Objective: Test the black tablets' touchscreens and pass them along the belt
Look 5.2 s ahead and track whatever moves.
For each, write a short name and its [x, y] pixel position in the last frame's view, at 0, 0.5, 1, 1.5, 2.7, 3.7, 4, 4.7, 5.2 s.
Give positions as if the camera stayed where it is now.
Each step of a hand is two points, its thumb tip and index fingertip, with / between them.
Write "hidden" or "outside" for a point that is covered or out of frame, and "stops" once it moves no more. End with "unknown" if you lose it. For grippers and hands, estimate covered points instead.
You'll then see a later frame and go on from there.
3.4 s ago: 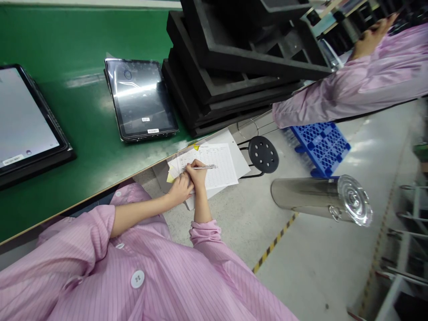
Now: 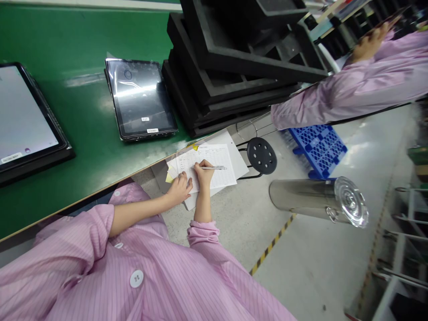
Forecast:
left hand: [189, 194]/[190, 180] [189, 194]/[190, 180] [176, 208]/[181, 194] outside outside unknown
right hand: [196, 164]/[201, 170] [191, 163]/[195, 169] [201, 159]/[201, 162] [171, 156]/[165, 147] [47, 90]/[68, 106] [49, 79]/[65, 96] [46, 76]/[62, 95] outside/[4, 99] outside

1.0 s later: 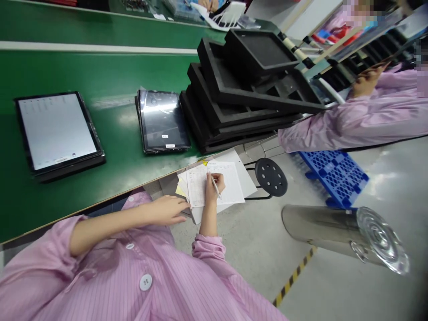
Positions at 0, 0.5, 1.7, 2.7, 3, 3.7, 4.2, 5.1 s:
left hand: [185, 218]/[191, 206] outside outside outside outside outside outside outside
right hand: [210, 174]/[210, 177] [185, 168]/[180, 160] [95, 110]/[104, 122] [98, 103]/[104, 114] [97, 101]/[102, 114] [46, 111]/[63, 115] outside [63, 137]/[56, 142]

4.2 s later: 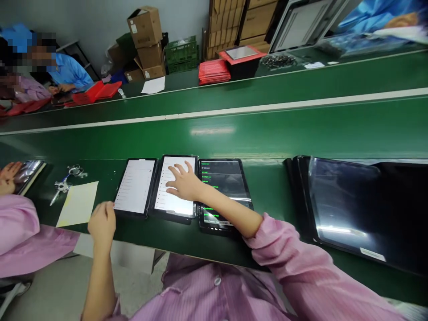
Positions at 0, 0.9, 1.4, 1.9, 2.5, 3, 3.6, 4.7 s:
left hand: [111, 203]/[115, 205] [165, 201]/[161, 189] [130, 196]/[119, 185] [165, 193]/[160, 182] [132, 192]/[127, 183] [138, 169]/[139, 164] [149, 176]/[148, 173] [137, 163]/[136, 159]
right hand: [165, 191]/[166, 186] [232, 198]/[218, 195] [242, 191]/[228, 188] [225, 197]/[218, 187] [236, 193]/[226, 181] [193, 174]/[191, 164] [190, 171]/[190, 157] [225, 164]/[224, 163]

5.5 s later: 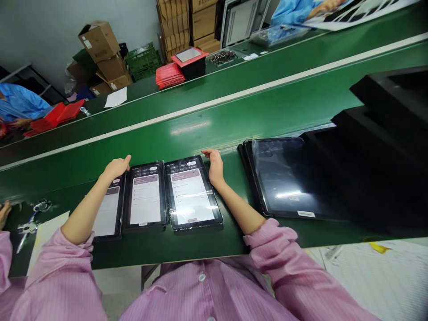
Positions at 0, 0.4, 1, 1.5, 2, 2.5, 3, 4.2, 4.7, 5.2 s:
left hand: [132, 156]/[129, 172] [168, 153]/[163, 165] [165, 155]/[163, 165] [158, 162]/[160, 156] [139, 163]/[142, 158] [117, 177]/[121, 173] [117, 175]/[122, 173] [89, 192]/[91, 177] [106, 210]/[117, 202] [86, 210]/[93, 196]
right hand: [213, 153]/[202, 153] [211, 152]/[202, 151] [202, 150]/[195, 158] [199, 157]/[194, 156] [193, 170]/[186, 168] [168, 195]/[162, 192] [160, 205]/[154, 202] [148, 177]/[154, 161] [154, 204]/[157, 187] [203, 195]/[204, 180]

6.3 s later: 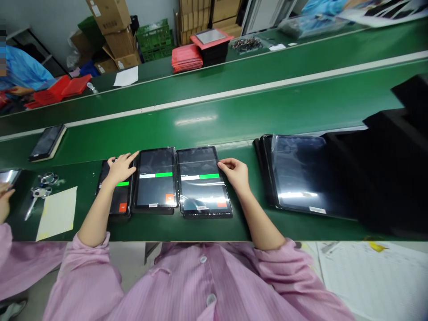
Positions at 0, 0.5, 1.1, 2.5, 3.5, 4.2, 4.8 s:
left hand: [134, 166]/[138, 152] [134, 164]/[137, 155] [175, 155]/[171, 145] [134, 195]/[134, 185] [138, 213]/[134, 198] [117, 211]/[109, 198] [90, 217]/[92, 205]
right hand: [217, 163]/[219, 164] [217, 163]/[218, 159] [218, 163]/[219, 158] [175, 229]/[178, 199] [231, 150]/[226, 144] [235, 151]/[229, 147] [234, 152]/[229, 148]

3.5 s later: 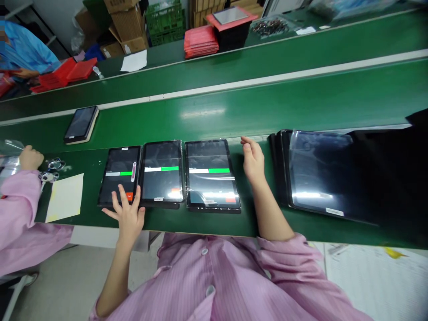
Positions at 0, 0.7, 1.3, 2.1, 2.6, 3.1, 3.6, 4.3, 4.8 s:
black tablet on foam tray: [211, 174] [211, 174] [211, 174] [211, 174] [211, 174] [211, 174] [211, 174] [208, 178] [182, 173]
black tablet on foam tray: [121, 176] [121, 176] [121, 176] [121, 176] [121, 176] [121, 176] [121, 176] [120, 182] [113, 184]
left hand: [144, 202]/[140, 188] [123, 200]/[115, 187] [97, 204]/[99, 192] [138, 205]/[136, 187] [142, 151]/[140, 147] [149, 145]/[150, 139] [183, 148]/[177, 140] [98, 171]/[108, 183] [94, 180]/[100, 179]
right hand: [246, 143]/[239, 138] [249, 145]/[242, 140] [248, 146]/[242, 141] [197, 213]/[194, 199] [228, 149]/[226, 144] [228, 149]/[227, 148] [226, 149]/[234, 144] [224, 162]/[223, 167] [198, 155]/[195, 158]

